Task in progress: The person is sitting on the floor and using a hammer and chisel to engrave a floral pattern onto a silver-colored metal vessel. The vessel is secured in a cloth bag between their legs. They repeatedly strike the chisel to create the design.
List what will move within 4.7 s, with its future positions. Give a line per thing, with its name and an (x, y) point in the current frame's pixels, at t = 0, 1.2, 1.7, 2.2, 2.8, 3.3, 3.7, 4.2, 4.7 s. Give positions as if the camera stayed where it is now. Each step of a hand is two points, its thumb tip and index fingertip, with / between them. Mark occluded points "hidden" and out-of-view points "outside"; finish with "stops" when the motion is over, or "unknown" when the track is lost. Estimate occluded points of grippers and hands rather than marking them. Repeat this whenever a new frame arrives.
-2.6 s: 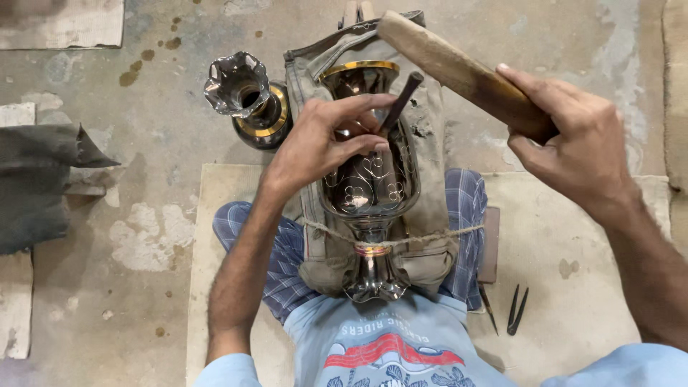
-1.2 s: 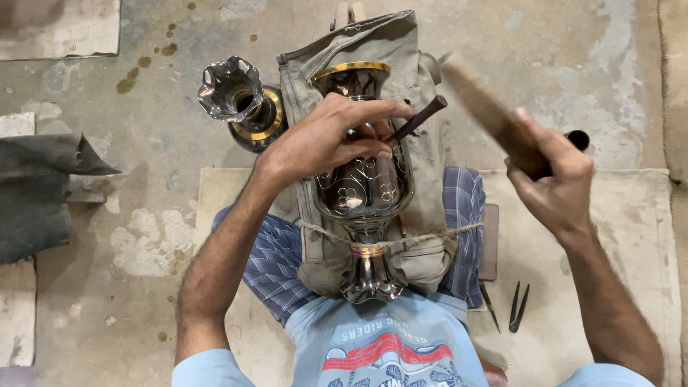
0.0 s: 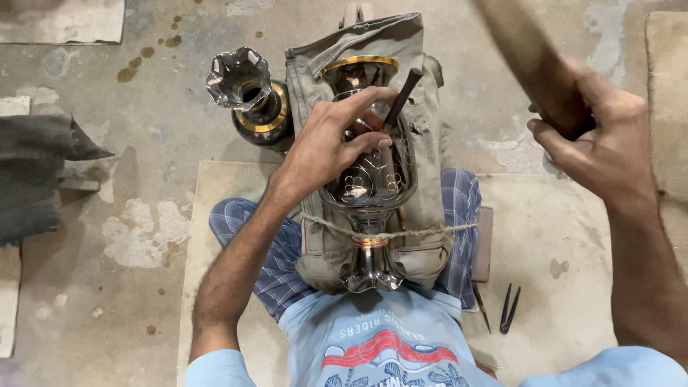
dark metal chisel: (399, 103) (296, 111) (350, 143) (411, 150) (414, 159) (406, 152) (401, 149) (406, 155) (411, 170)
wooden mallet stick: (531, 62) (451, 156) (525, 173) (476, 146) (499, 153) (519, 133) (485, 136) (516, 144) (568, 190)
silver vase with engraved flowers: (368, 168) (367, 152) stops
left hand: (387, 141)/(397, 95) (313, 106)/(288, 79) (360, 162)/(347, 128) (386, 172)/(408, 138) (391, 175)/(416, 144) (386, 168)/(401, 138) (387, 169)/(397, 138) (385, 172)/(401, 143) (379, 173)/(404, 156)
right hand: (540, 127)/(545, 64) (430, 192)/(426, 152) (439, 198)/(455, 182) (478, 195)/(498, 153) (548, 173)/(553, 147) (544, 164)/(557, 126) (550, 164)/(546, 134) (553, 165)/(560, 133) (544, 183)/(550, 159)

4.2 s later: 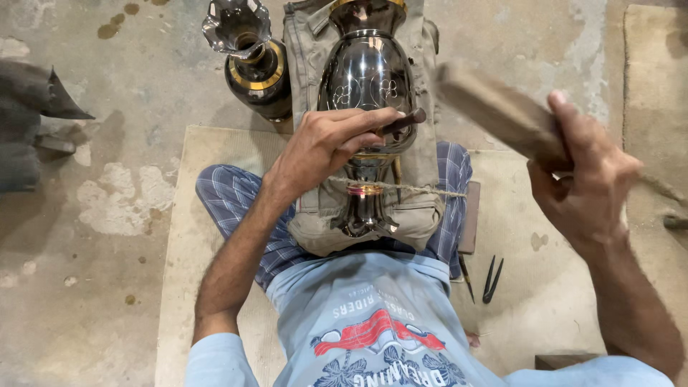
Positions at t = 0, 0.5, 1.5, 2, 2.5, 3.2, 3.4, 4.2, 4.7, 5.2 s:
dark metal chisel: (400, 124) (404, 138) (355, 119) (372, 115) (379, 118) (405, 122) (409, 122) (418, 145) (420, 147) (417, 131)
wooden mallet stick: (505, 116) (552, 161) (424, 82) (416, 74) (488, 74) (485, 118) (497, 122) (478, 156) (482, 160) (484, 152)
left hand: (378, 141)/(396, 111) (372, 142)/(398, 123) (368, 132)/(350, 107) (376, 136)/(366, 100) (374, 140)/(374, 106) (383, 143)/(401, 108) (388, 143)/(409, 106) (391, 157)/(426, 132) (388, 155)/(424, 132) (387, 153)/(418, 123)
right hand: (539, 139)/(548, 102) (530, 156)/(538, 129) (533, 101)/(475, 41) (526, 101)/(489, 37) (543, 127)/(539, 59) (525, 156)/(544, 115) (518, 163)/(530, 126) (508, 179)/(536, 149) (507, 175)/(521, 153) (503, 191)/(514, 149)

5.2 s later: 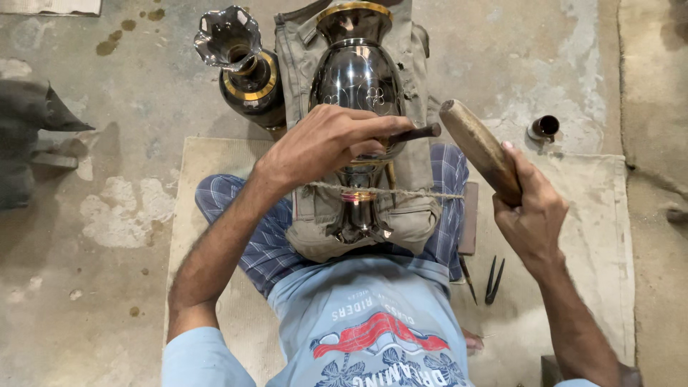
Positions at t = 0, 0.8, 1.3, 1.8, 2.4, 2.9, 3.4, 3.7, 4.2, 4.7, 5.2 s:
dark metal chisel: (412, 134) (415, 160) (421, 129) (421, 133) (409, 119) (381, 108) (372, 112) (347, 109) (345, 116) (360, 110) (381, 112)
wooden mallet stick: (482, 152) (549, 215) (456, 162) (530, 146) (485, 110) (479, 85) (461, 91) (473, 92) (393, 44) (467, 38) (505, 57)
left hand: (384, 156)/(413, 126) (376, 151)/(419, 141) (390, 148)/(420, 113) (390, 150)/(420, 117) (380, 144)/(400, 104) (371, 137)/(375, 95) (373, 138)/(366, 99) (367, 133)/(344, 99) (363, 135)/(339, 101) (369, 135)/(354, 98) (375, 140)/(379, 97)
right hand: (503, 191)/(511, 148) (500, 183)/(528, 166) (475, 203)/(477, 154) (497, 172)/(533, 136) (522, 147)/(535, 107) (542, 123)/(557, 53) (535, 130)/(512, 57) (534, 121)/(497, 63) (525, 72)/(475, 11) (525, 87)/(498, 12) (523, 114)/(518, 57)

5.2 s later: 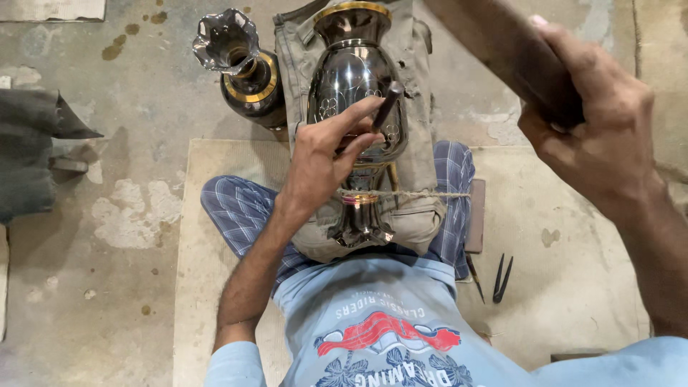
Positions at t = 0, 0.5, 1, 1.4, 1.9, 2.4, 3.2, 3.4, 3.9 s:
dark metal chisel: (384, 111) (414, 121) (422, 137) (387, 96) (387, 96) (365, 100) (348, 106) (349, 105) (366, 103)
wooden mallet stick: (511, 52) (548, 98) (495, 133) (494, 126) (544, 49) (478, 39) (523, 26) (478, 25) (519, 37)
left hand: (378, 139)/(381, 95) (386, 149)/(408, 109) (387, 152)/(423, 123) (376, 131)/(388, 85) (374, 133)/(381, 88) (374, 133)/(360, 92) (366, 133)/(342, 91) (366, 133)/(340, 94) (373, 136)/(359, 91)
right hand: (531, 109)/(524, 51) (525, 146)/(536, 109) (497, 179)/(520, 137) (501, 173)/(516, 123) (548, 114)/(558, 41) (544, 73)/(516, 3) (535, 62)/(516, 12) (533, 59)/(510, 18) (523, 66)/(516, 17)

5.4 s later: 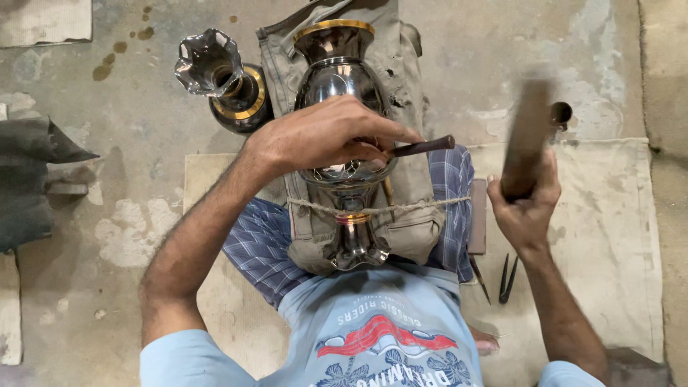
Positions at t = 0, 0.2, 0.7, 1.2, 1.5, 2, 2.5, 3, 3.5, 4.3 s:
dark metal chisel: (420, 147) (419, 160) (423, 153) (407, 122) (399, 117) (419, 120) (423, 137) (415, 116) (366, 94) (339, 103)
wooden mallet stick: (528, 138) (498, 165) (545, 160) (555, 78) (530, 82) (455, 132) (571, 120) (528, 89) (554, 23) (425, 13)
left hand: (384, 164)/(423, 133) (384, 168)/(420, 143) (382, 168)/(418, 137) (378, 153)/(403, 109) (377, 153)/(394, 107) (383, 147)/(416, 106) (385, 156)/(417, 123) (384, 146)/(403, 102) (370, 134)/(362, 90) (363, 135)/(337, 100)
right hand: (494, 177)/(519, 136) (488, 178)/(510, 153) (492, 175)/(514, 149) (513, 150)/(541, 124) (533, 139)/(549, 104) (490, 182)/(487, 133) (508, 166)/(532, 137) (517, 144)/(542, 101) (532, 64)/outside (501, 39)/outside

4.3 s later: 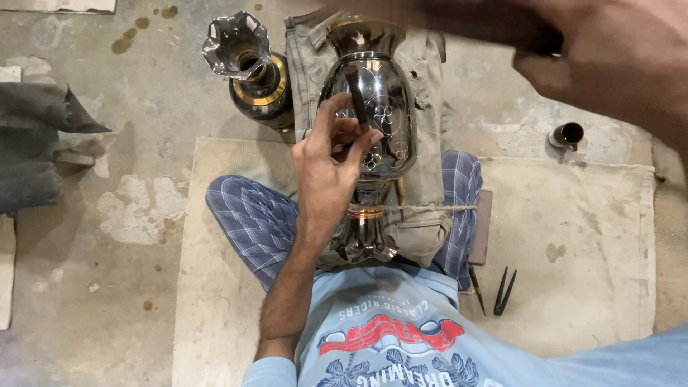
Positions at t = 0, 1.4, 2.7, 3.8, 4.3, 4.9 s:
dark metal chisel: (357, 100) (373, 96) (398, 102) (432, 136) (434, 149) (429, 113)
wooden mallet stick: (451, 19) hidden (486, 75) (459, 150) (491, 163) (571, 97)
left hand: (376, 134)/(355, 97) (381, 133)/(367, 92) (388, 142)/(393, 96) (395, 152)/(434, 123) (398, 158)/(430, 132) (394, 140)/(422, 102)

